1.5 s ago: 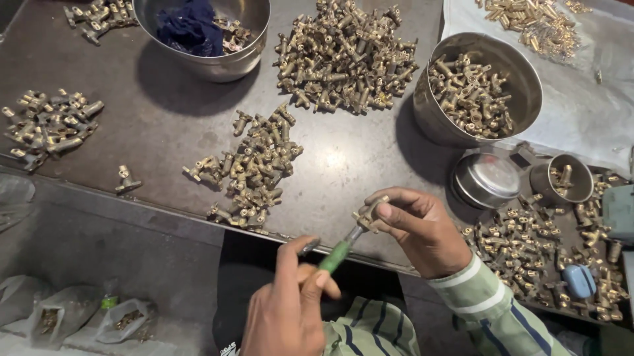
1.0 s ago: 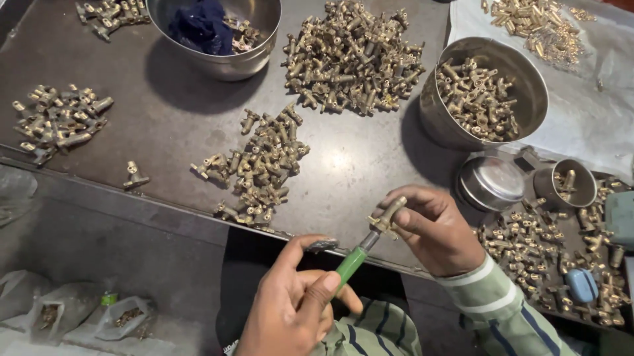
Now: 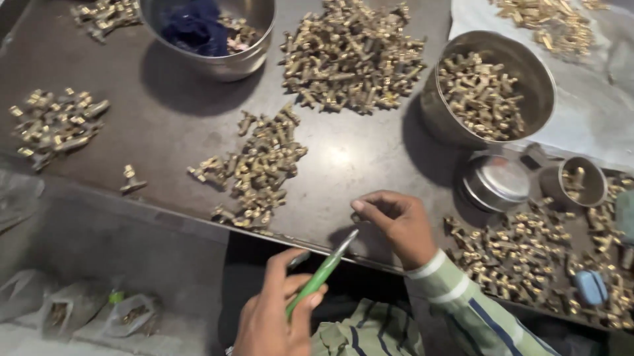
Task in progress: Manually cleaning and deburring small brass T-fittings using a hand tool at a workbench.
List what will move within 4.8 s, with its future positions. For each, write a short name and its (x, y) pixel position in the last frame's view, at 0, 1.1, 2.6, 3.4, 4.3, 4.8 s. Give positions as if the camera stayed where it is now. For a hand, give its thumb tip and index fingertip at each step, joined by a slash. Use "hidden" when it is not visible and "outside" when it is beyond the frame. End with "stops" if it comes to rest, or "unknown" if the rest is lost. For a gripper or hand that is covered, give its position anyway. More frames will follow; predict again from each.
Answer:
green-handled hand tool: (319, 277) (246, 282) (272, 287) (339, 282) (440, 305) (410, 280)
brass T-fitting: hidden hidden (308, 247) hidden hidden (427, 246)
left hand: (309, 292)/(299, 246) (248, 291)/(220, 259) (267, 295)/(252, 274) (333, 274)/(318, 233) (335, 283)/(356, 227) (368, 292)/(332, 219)
right hand: (360, 206)/(357, 205) (295, 204)/(296, 197) (363, 196)/(342, 215) (358, 256)/(334, 243) (408, 268)/(389, 243) (393, 240)/(377, 229)

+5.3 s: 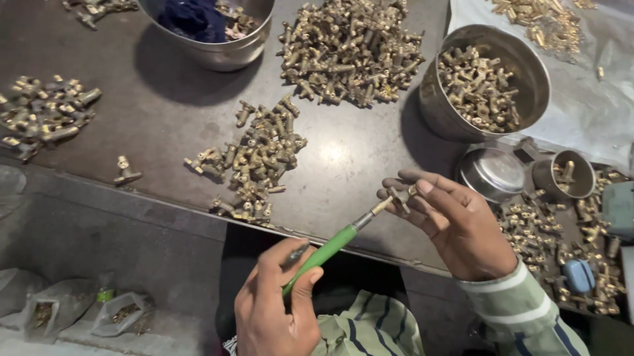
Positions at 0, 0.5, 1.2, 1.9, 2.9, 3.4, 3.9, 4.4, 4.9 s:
green-handled hand tool: (325, 253) (328, 253) (338, 260) (344, 260) (324, 251) (335, 250) (317, 248) (304, 247) (273, 285)
brass T-fitting: (401, 198) (387, 209) (397, 215) (385, 209) (371, 218) (389, 206) (368, 212) (507, 90) hidden
left hand: (310, 266)/(293, 239) (311, 260)/(301, 230) (316, 269)/(303, 243) (325, 269)/(320, 241) (304, 262)/(301, 240) (330, 266)/(311, 241) (305, 265)/(290, 244) (303, 252)/(274, 215) (269, 291)/(244, 257)
right hand: (426, 187)/(402, 179) (412, 213)/(389, 185) (412, 210)/(404, 198) (403, 205)/(389, 193) (388, 212)/(374, 208) (417, 197)/(401, 182) (382, 210)/(369, 205) (523, 110)/(524, 84) (294, 193)/(293, 185)

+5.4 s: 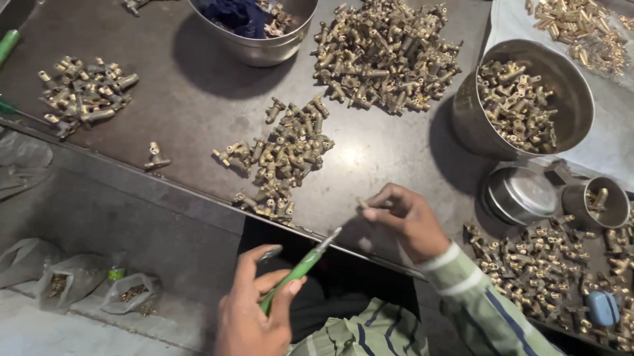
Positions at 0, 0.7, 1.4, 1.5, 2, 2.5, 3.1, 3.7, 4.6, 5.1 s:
green-handled hand tool: (299, 270) (318, 258) (221, 268) (221, 267) (232, 270) (324, 257) (302, 268) (376, 273) (464, 314) (375, 251)
brass T-fitting: hidden hidden hidden hidden hidden (372, 222) (341, 234) hidden hidden (423, 230)
small tapered brass plug: (363, 205) (362, 215) (241, 208) (241, 209) (255, 212) (365, 228) (382, 213) (396, 201) (403, 242) (406, 176)
left hand: (293, 279)/(271, 241) (317, 268)/(302, 234) (216, 283)/(188, 262) (216, 284)/(187, 263) (228, 284)/(198, 262) (317, 272)/(308, 240) (301, 278)/(287, 255) (363, 277)/(338, 228) (336, 273)/(392, 228) (390, 279)/(349, 219)
right hand: (369, 216)/(370, 204) (380, 205)/(370, 205) (282, 191)/(257, 186) (286, 189)/(268, 183) (278, 190)/(264, 181) (368, 210)/(365, 213) (364, 212)/(354, 209) (391, 243)/(370, 233) (431, 269)/(404, 249) (394, 222)/(386, 218)

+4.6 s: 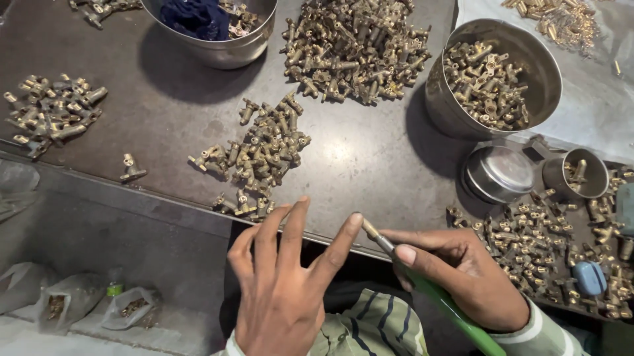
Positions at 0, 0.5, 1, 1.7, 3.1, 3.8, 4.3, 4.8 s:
green-handled hand tool: (438, 295) (348, 241) (343, 237) (334, 261) (333, 251) (339, 256) (330, 237) (325, 244)
brass T-fitting: hidden (394, 216) (409, 185) (395, 220) (391, 197) (422, 177) (383, 199) (477, 114)
small tapered brass plug: (369, 228) (368, 162) (391, 197) hidden hidden (390, 203) hidden hidden
left hand: (307, 266)/(354, 216) (359, 267)/(317, 212) (323, 253)/(322, 235) (310, 269)/(300, 241) (326, 257)/(313, 224) (322, 265)/(316, 223) (313, 258)/(305, 230) (313, 256)/(298, 217)
right hand: (403, 253)/(378, 236) (364, 210)/(358, 208) (435, 175)/(412, 168) (413, 223)/(400, 204) (412, 199)/(397, 193) (448, 169)/(427, 161) (399, 198)/(381, 190) (512, 118)/(506, 99)

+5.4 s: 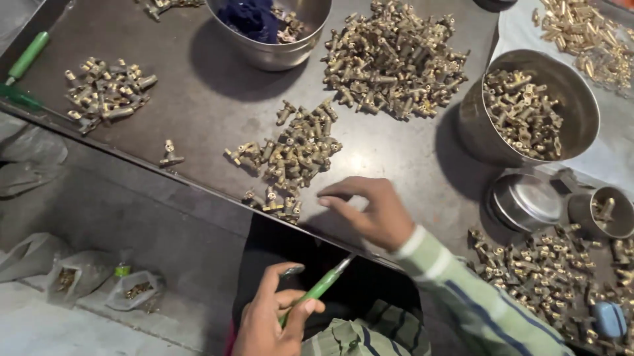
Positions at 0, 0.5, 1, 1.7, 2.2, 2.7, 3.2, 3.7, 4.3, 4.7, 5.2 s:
green-handled hand tool: (318, 289) (283, 289) (278, 282) (318, 264) (296, 263) (345, 267) (448, 305) (458, 312) (434, 288) (340, 236) (359, 253)
brass T-fitting: (292, 211) (292, 211) (300, 218) (351, 222) (331, 226) hidden hidden hidden hidden (402, 227) (427, 218)
left hand: (310, 299)/(298, 263) (275, 302)/(258, 272) (273, 292)/(253, 264) (312, 277)/(299, 235) (297, 275)/(278, 248) (334, 269)/(323, 234) (352, 283)/(348, 221) (333, 273)/(383, 224) (364, 278)/(361, 214) (332, 249)/(315, 218) (332, 258)/(329, 225)
right hand: (327, 203)/(324, 195) (301, 220)/(303, 213) (314, 222)/(309, 212) (367, 227)/(361, 214) (367, 207)/(360, 194) (417, 212)/(394, 208) (417, 262)/(398, 239) (428, 266)/(404, 249) (418, 243)/(386, 233) (404, 212)/(386, 202) (444, 217)/(420, 190)

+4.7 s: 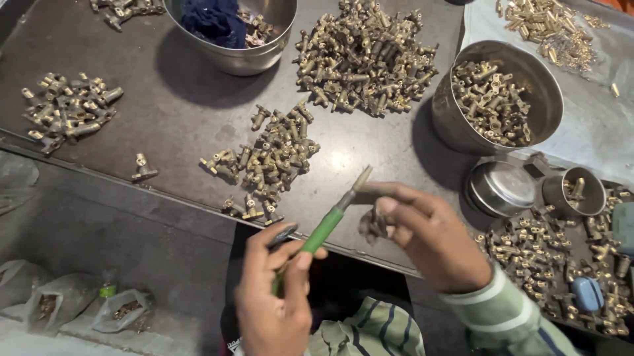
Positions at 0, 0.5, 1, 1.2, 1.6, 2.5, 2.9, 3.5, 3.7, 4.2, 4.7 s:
green-handled hand tool: (317, 237) (337, 253) (328, 262) (343, 242) (334, 255) (340, 255) (343, 256) (347, 256) (339, 264) (338, 258) (325, 270)
brass T-fitting: (378, 222) (401, 212) (390, 222) (380, 218) (392, 213) (386, 213) (379, 208) (390, 204) (402, 218) (398, 212) hidden
left hand: (309, 251)/(291, 222) (310, 260)/(304, 227) (312, 270)/(299, 234) (314, 261)/(317, 237) (322, 262)/(311, 228) (313, 263)/(307, 242) (325, 267)/(320, 245) (331, 264)/(325, 240) (333, 267)/(319, 235) (323, 266)/(310, 228) (316, 280)/(298, 245)
right hand: (378, 208)/(360, 199) (414, 210)/(391, 186) (412, 225)/(396, 201) (393, 209)/(381, 212) (432, 204)/(406, 203) (401, 208)/(387, 204) (392, 208)/(380, 202) (416, 195)/(398, 187) (437, 218)/(414, 219) (408, 209)/(397, 201) (412, 172)/(406, 170)

